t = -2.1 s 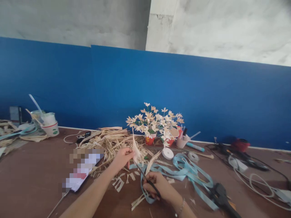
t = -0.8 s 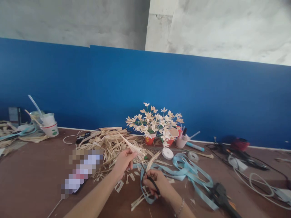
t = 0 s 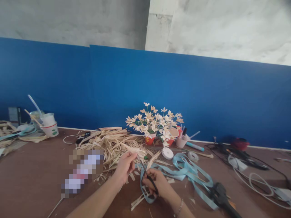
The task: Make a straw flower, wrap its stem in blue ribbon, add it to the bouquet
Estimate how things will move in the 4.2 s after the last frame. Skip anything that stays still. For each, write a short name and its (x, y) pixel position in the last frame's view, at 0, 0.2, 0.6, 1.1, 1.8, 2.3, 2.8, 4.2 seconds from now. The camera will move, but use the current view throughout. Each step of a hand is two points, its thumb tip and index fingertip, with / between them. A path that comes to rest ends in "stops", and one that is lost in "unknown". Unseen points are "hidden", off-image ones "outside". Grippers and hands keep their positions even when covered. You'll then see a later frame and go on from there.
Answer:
black-handled scissors: (149, 178) (149, 178) (148, 176) (148, 179) (148, 181) (149, 182) (156, 171) (155, 186)
wide tapered pale straw leaf: (133, 150) (133, 150) (130, 147) (135, 151) (137, 153) (136, 152) (131, 152) (127, 162)
long curved straw strip: (152, 160) (152, 160) (152, 160) (152, 160) (152, 160) (152, 160) (155, 158) (159, 160)
left hand: (138, 153)/(135, 159) (138, 153)/(135, 159) (132, 150)/(131, 153) (137, 154)/(133, 158) (137, 158)/(134, 161) (137, 157)/(135, 160) (131, 159)/(129, 159) (128, 162)/(127, 165)
right hand: (143, 181)/(145, 181) (143, 181)/(145, 181) (144, 183)/(145, 183) (143, 184)/(145, 184) (143, 186)/(144, 186) (145, 187)/(145, 183) (158, 175)/(157, 170) (163, 190)/(160, 190)

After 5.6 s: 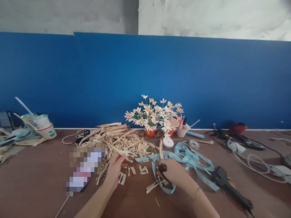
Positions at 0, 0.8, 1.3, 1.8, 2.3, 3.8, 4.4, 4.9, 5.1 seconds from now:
black-handled scissors: (160, 170) (142, 179) (136, 176) (135, 177) (135, 176) (141, 168) (148, 163) (146, 161) (143, 165)
wide tapered pale straw leaf: (123, 153) (124, 153) (122, 154) (121, 155) hidden (125, 160) (133, 164) (128, 160) (125, 152)
right hand: (160, 172)/(159, 171) (134, 179)/(136, 181) (128, 178)/(132, 179) (127, 178)/(130, 179) (128, 177)/(132, 181) (133, 169)/(136, 168) (141, 163)/(144, 160) (138, 164)/(142, 161) (135, 167)/(138, 164)

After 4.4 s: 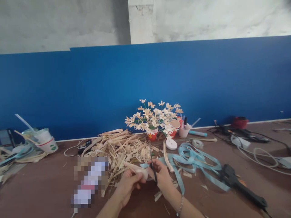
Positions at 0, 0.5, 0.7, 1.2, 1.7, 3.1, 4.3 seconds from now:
black-handled scissors: (153, 168) (151, 167) (148, 170) stops
wide tapered pale straw leaf: (138, 171) (132, 167) (129, 159) (130, 150) (131, 151) stops
left hand: (144, 173)/(144, 173) (137, 163)/(137, 172) (132, 155)/(132, 164) (134, 148)/(133, 153) (137, 149)/(135, 154) (136, 148)/(136, 156) (136, 148)/(137, 156)
right hand: (145, 169)/(149, 165) (143, 170)/(147, 167) (140, 174)/(143, 170) (141, 177)/(143, 177) (141, 174)/(144, 176) (142, 174)/(146, 177) (144, 176)/(147, 178)

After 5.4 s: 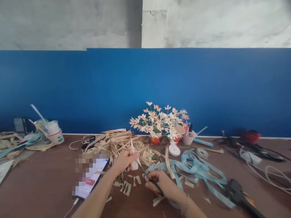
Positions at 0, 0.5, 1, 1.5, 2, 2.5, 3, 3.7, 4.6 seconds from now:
left hand: (138, 154)/(137, 160) (137, 151)/(136, 158) (138, 152)/(137, 159) (137, 151)/(137, 159) (136, 148)/(138, 152) (136, 149)/(139, 158) (137, 150)/(139, 159) (137, 150)/(138, 159) (141, 154)/(139, 159)
right hand: (145, 186)/(149, 187) (144, 187)/(147, 188) (145, 188)/(147, 189) (145, 186)/(148, 188) (144, 182)/(148, 183) stops

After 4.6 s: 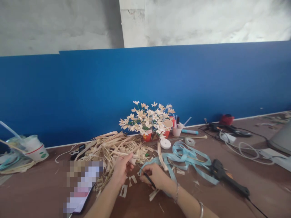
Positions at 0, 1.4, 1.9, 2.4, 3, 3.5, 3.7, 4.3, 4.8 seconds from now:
black-handled scissors: (147, 177) (150, 166) (150, 165) (144, 177) (152, 162) (152, 166) (152, 166) (152, 166) hidden
small cut straw piece: hidden hidden (145, 164) (139, 163) (141, 159) (144, 162) stops
left hand: (134, 154)/(133, 159) (125, 156)/(122, 147) (142, 167)/(146, 169) (140, 165)/(139, 168) (140, 159)/(142, 162) (141, 166)/(145, 167) (142, 167)/(145, 170) (140, 165)/(142, 167) (141, 167)/(143, 171)
right hand: (141, 178)/(142, 180) (146, 170)/(144, 164) (144, 167)/(146, 161) (141, 184)/(144, 174) (154, 162)/(150, 162) (147, 166)/(144, 166) (148, 167)/(145, 168) (149, 163)/(146, 161) (148, 167)/(144, 167)

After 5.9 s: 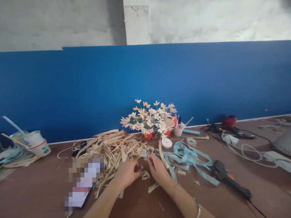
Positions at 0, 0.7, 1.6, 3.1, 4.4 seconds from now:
small cut straw piece: (140, 170) (134, 163) (144, 166) (144, 163) (144, 162)
left hand: (140, 173)/(138, 170) (131, 164)/(133, 165) (141, 169)/(145, 168) (141, 165)/(142, 167) (142, 166)/(143, 169)
right hand: (150, 160)/(148, 162) (150, 164)/(148, 168) (149, 169)/(147, 170) (148, 165)/(146, 167) (148, 165)/(147, 169)

